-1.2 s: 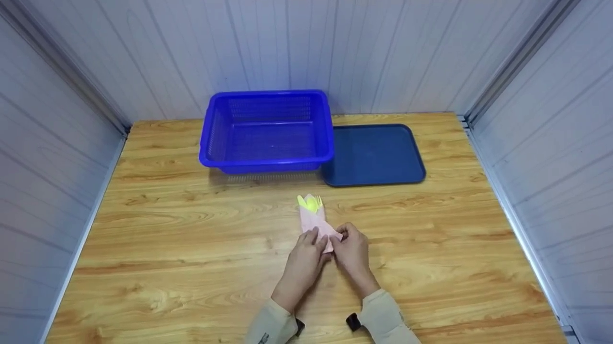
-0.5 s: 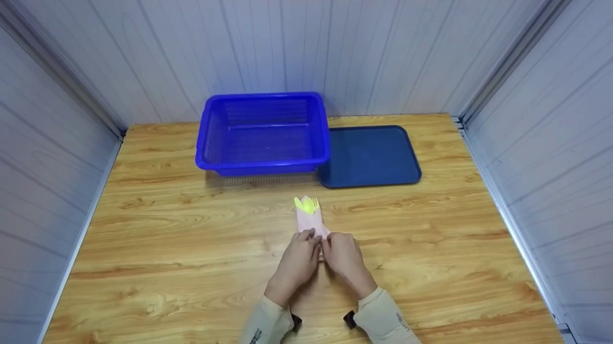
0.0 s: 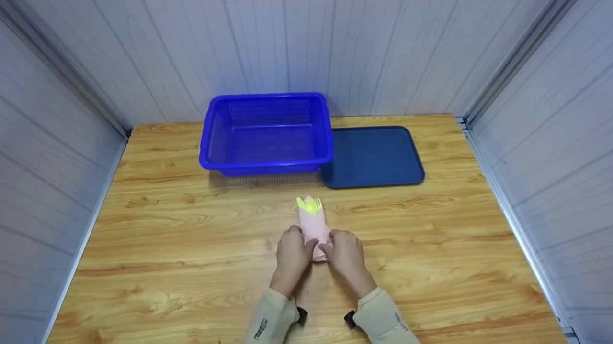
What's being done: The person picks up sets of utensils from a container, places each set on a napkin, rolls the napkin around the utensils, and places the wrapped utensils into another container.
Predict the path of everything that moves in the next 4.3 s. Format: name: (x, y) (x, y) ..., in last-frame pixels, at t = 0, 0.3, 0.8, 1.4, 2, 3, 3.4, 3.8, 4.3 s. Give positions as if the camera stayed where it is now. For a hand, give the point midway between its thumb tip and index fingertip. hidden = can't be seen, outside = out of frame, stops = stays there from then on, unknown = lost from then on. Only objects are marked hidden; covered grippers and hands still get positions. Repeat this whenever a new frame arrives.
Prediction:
pink napkin bundle with yellow utensils: (313, 228) (314, 228) (315, 228) (311, 228) (310, 228) (306, 223) (310, 224) (307, 195) (303, 138)
left hand: (306, 235) (308, 238) (306, 236) (306, 234) (313, 235) (311, 231) (314, 233) (304, 199) (295, 137)
right hand: (321, 240) (320, 235) (317, 234) (314, 232) (321, 227) (319, 225) (316, 235) (319, 203) (310, 142)

